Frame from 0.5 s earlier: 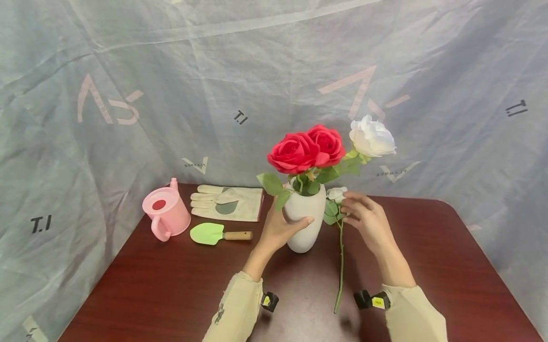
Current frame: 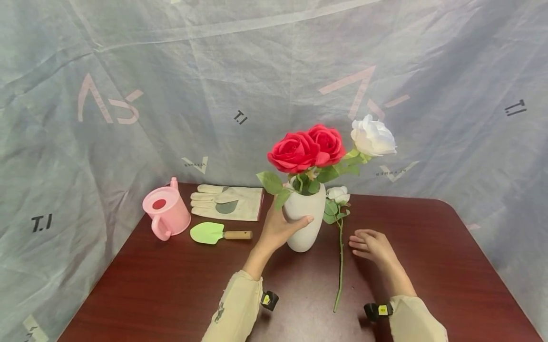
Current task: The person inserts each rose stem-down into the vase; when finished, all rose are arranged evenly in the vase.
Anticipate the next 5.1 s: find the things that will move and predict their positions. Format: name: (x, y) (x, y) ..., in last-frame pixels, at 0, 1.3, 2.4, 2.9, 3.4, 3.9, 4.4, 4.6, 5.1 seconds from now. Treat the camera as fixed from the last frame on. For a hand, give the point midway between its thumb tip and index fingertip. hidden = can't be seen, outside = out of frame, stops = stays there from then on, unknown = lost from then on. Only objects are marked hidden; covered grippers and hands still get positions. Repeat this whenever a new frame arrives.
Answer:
cream-white rose with long stem: (341, 229) (344, 234) (360, 224) (401, 214) (424, 203) (435, 188) (424, 178) (414, 169) (387, 149)
right hand: (360, 231) (345, 236) (365, 227) (406, 213) (426, 204) (412, 185) (393, 177) (384, 170) (352, 162)

